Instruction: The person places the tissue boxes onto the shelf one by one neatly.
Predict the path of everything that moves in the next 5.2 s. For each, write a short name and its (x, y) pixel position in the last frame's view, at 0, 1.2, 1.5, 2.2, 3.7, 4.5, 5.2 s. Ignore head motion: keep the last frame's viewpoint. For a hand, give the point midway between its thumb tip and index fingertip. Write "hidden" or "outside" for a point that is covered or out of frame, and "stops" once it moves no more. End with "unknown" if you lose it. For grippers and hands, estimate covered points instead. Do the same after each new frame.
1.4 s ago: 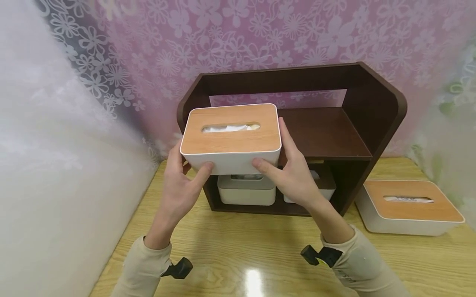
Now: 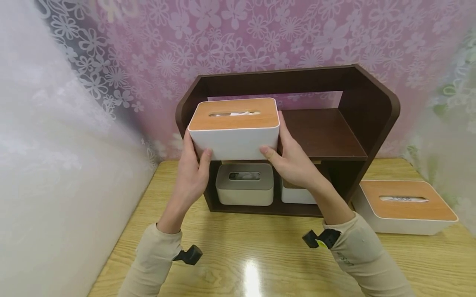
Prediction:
white tissue box with light wooden lid: (234, 129) (235, 123) (236, 121) (237, 117) stops
left hand: (207, 135) (209, 128) (209, 126) (211, 122) (208, 124) (220, 154) (298, 193)
right hand: (274, 127) (273, 122) (274, 119) (273, 115) (275, 117) (293, 143) (354, 170)

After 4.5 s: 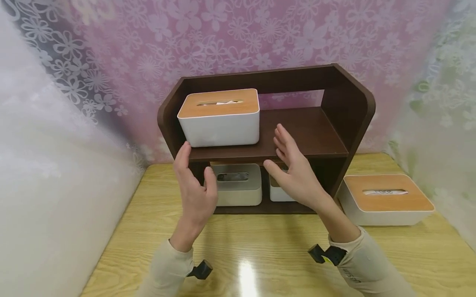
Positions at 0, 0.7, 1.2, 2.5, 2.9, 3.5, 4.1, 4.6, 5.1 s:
white tissue box with light wooden lid and printed tissue pack: (385, 200) (385, 200) (385, 200) (386, 198) (387, 198) (391, 203) (404, 206) (401, 210) (372, 208)
left hand: (204, 156) (281, 192) (338, 206) (361, 203) (361, 205) (362, 210) (370, 211) (360, 218) (334, 219)
right hand: (276, 143) (334, 167) (376, 170) (415, 198) (417, 201) (422, 206) (441, 211) (442, 218) (411, 212)

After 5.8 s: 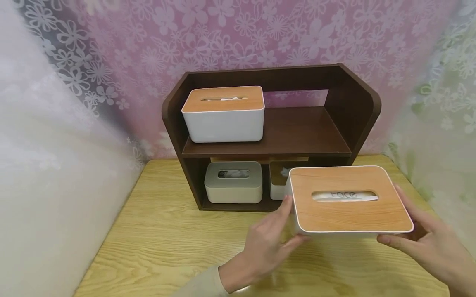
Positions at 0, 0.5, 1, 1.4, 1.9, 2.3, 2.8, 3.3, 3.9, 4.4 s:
white tissue box with light wooden lid and printed tissue pack: (347, 200) (335, 185) (325, 161) (321, 151) (323, 140) (319, 134) (318, 131) (315, 128) (312, 123) (310, 118)
left hand: (304, 218) (289, 204) (278, 179) (274, 166) (279, 153) (277, 145) (276, 144) (273, 143) (272, 140) (274, 138)
right hand: (391, 212) (382, 198) (370, 175) (367, 163) (366, 151) (366, 148) (360, 149) (357, 149) (354, 143) (344, 147)

